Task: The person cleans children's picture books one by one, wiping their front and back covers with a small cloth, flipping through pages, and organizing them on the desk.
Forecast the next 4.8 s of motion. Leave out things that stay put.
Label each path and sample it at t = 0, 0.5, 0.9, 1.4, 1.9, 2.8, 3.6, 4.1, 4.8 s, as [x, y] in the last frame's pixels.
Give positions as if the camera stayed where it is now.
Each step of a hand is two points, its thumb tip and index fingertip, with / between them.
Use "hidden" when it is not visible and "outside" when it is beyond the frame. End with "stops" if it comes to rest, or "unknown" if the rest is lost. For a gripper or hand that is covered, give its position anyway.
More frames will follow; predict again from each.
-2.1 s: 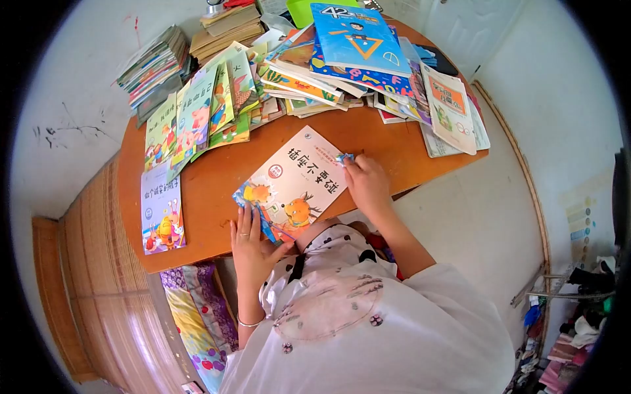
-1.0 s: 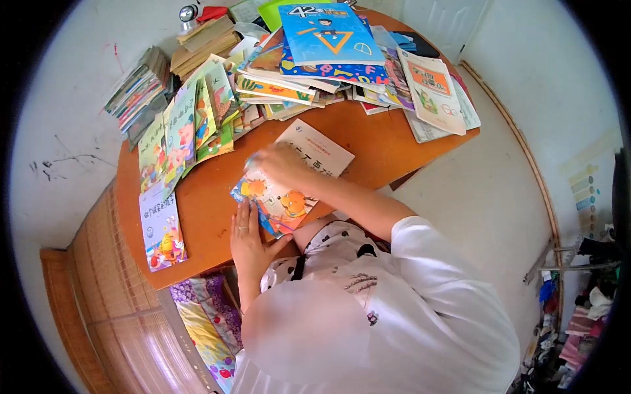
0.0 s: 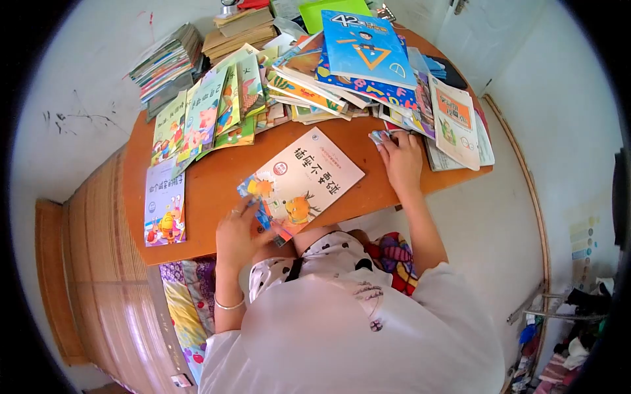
peach picture book with deer cover: [300, 184] [291, 190] [219, 104] [231, 113] stops
lavender picture book with snail cover: [165, 202] [165, 202] [165, 202] [165, 202] [167, 201] [159, 210] [244, 218] [273, 179] [293, 186]
small blue cloth: [380, 139] [389, 151] [389, 151] [389, 151] [389, 151] [389, 151] [389, 151] [389, 151] [337, 173]
left hand: [279, 235]/[254, 200] [253, 207]/[248, 189] [187, 135]/[179, 129] [177, 188]/[159, 174] [159, 227]/[141, 224] [142, 239]/[130, 231] [217, 230]/[209, 206] [250, 216]/[240, 195] [292, 240]/[272, 211]
right hand: [381, 146]/[383, 134] [440, 390]/outside outside outside outside outside unknown

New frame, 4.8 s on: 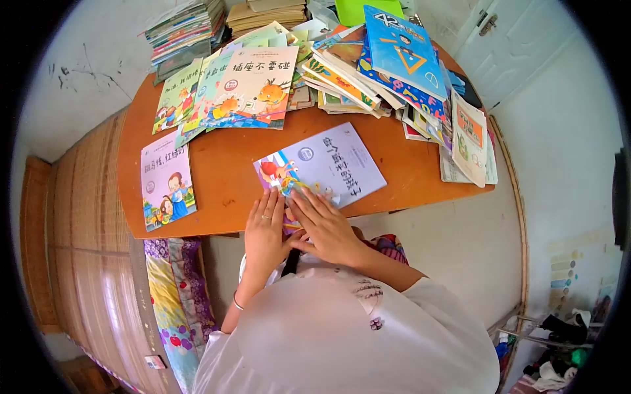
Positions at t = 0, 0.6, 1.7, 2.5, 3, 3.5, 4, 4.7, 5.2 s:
lavender picture book with snail cover: [319, 174] [315, 172] [301, 172] [311, 165] [314, 161] [308, 167] [317, 166] [313, 174] [321, 177]
small blue cloth: [357, 169] [308, 181] hidden [281, 188] [258, 161] [367, 134] [289, 207] [404, 160] [391, 172]
left hand: [301, 230]/[285, 198] [299, 230]/[281, 193] [291, 227]/[266, 187] [297, 223]/[273, 190] [300, 224]/[276, 190] [298, 224]/[274, 191] [297, 228]/[275, 191] [223, 218]/[225, 212] [275, 213]/[259, 182]
right hand: [295, 235]/[298, 197] [309, 226]/[313, 186] [295, 253]/[276, 215] [283, 239]/[285, 196] [263, 205]/[261, 167] [325, 150]/[340, 120] [290, 260]/[297, 214] [404, 175]/[403, 162] [394, 176]/[388, 160]

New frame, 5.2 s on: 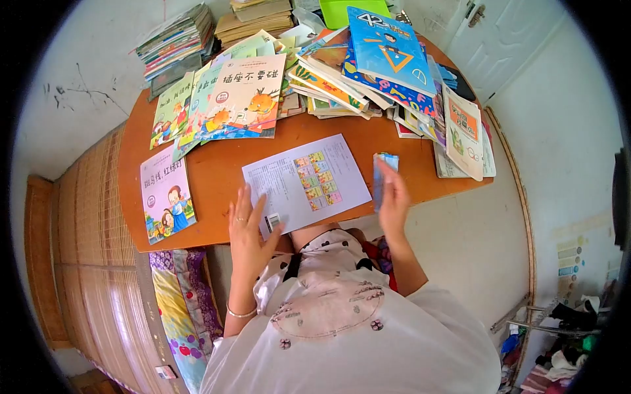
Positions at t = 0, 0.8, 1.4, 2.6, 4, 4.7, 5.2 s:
lavender picture book with snail cover: [306, 184] [313, 179] [309, 179] [309, 180] [304, 174] [310, 170] [309, 169]
small blue cloth: [385, 172] [287, 200] [361, 154] [370, 186] [254, 151] [283, 220] [276, 192]
left hand: [271, 220]/[254, 191] [293, 232]/[275, 205] [296, 231]/[285, 208] [292, 230]/[286, 206] [283, 230]/[273, 201] [282, 235]/[273, 199] [296, 231]/[267, 192]
right hand: [387, 176]/[381, 161] [289, 238]/[285, 218] [355, 177]/[353, 157] [357, 221]/[362, 191] [261, 179]/[260, 147] [309, 257]/[291, 225] [280, 246]/[276, 204]

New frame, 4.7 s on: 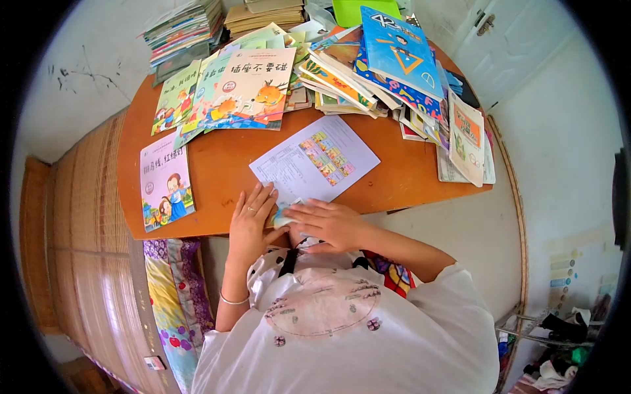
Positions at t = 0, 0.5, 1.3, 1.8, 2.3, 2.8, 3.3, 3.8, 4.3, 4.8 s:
lavender picture book with snail cover: [314, 164] [313, 164] [310, 165] [309, 164] [309, 167] [310, 165] [319, 171] [315, 173] [271, 197] [267, 184]
small blue cloth: [284, 214] [279, 185] [279, 183] [279, 197] [353, 202] [272, 214] [262, 229] [269, 225] [331, 186] [318, 172]
left hand: [282, 228]/[275, 192] [296, 225]/[270, 185] [294, 227]/[267, 182] [293, 226]/[271, 183] [294, 224]/[271, 182] [288, 221]/[270, 187] [275, 214]/[275, 202] [275, 215]/[275, 204] [217, 214]/[222, 207] [289, 233]/[297, 212]
right hand: [308, 252]/[292, 219] [279, 240]/[277, 197] [289, 218]/[284, 183] [290, 240]/[285, 206] [352, 189]/[344, 171] [293, 222]/[277, 208] [286, 233]/[273, 223] [290, 239]/[276, 221] [342, 186]/[333, 172] [330, 166]/[318, 170]

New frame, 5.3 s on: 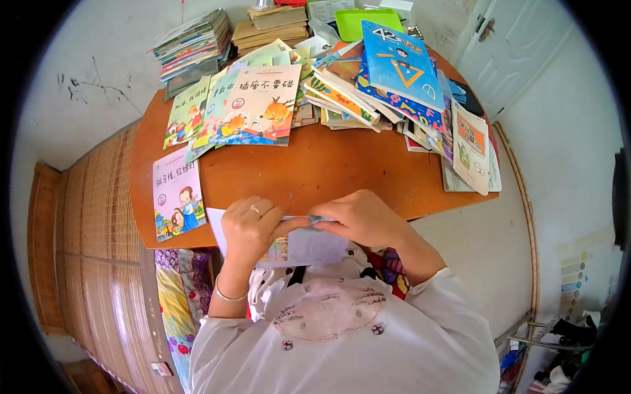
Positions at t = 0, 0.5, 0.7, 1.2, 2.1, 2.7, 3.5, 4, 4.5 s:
lavender picture book with snail cover: [291, 241] [295, 238] [299, 241] [292, 230] [211, 79] [253, 99] stops
pink picture book with monkey cover: [178, 193] [178, 193] [178, 193] [178, 193] [178, 193] [178, 193] [224, 218] [325, 188] [329, 186]
small blue cloth: [315, 219] [326, 215] [332, 215] [319, 211] [353, 198] [370, 180] [366, 178] [345, 198] [365, 196]
left hand: [300, 223]/[281, 211] [285, 213]/[263, 221] [285, 214]/[263, 221] [265, 208]/[253, 217] [156, 83]/[159, 76] [192, 162]/[185, 143] [255, 264]/[245, 238] [306, 234]/[295, 207] [311, 234]/[299, 205]
right hand: [318, 229]/[315, 218] [335, 215]/[326, 198] [341, 208]/[326, 194] [326, 206]/[321, 195] [360, 188]/[353, 184] [379, 178]/[372, 169] [376, 175]/[369, 167] [341, 224]/[338, 205] [346, 225]/[355, 200]

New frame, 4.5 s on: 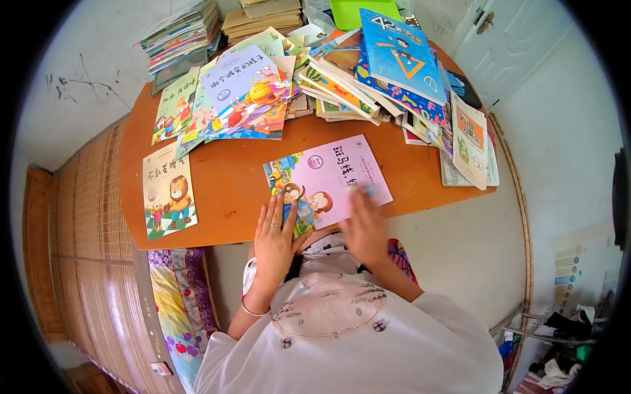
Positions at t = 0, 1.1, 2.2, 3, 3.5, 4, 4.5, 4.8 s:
pink picture book with monkey cover: [326, 183] [314, 179] [330, 178] [335, 181] [336, 182] [337, 179] [342, 180] [344, 176]
small blue cloth: [363, 191] [311, 145] [322, 160] [342, 160] [354, 159] [360, 160] [396, 176] [317, 207]
right hand: [343, 221]/[353, 195] [292, 177]/[299, 147] [312, 197]/[315, 162] [331, 147]/[337, 121] [328, 189]/[342, 159] [337, 194]/[352, 162] [370, 205]/[388, 177] [316, 248]/[317, 217]

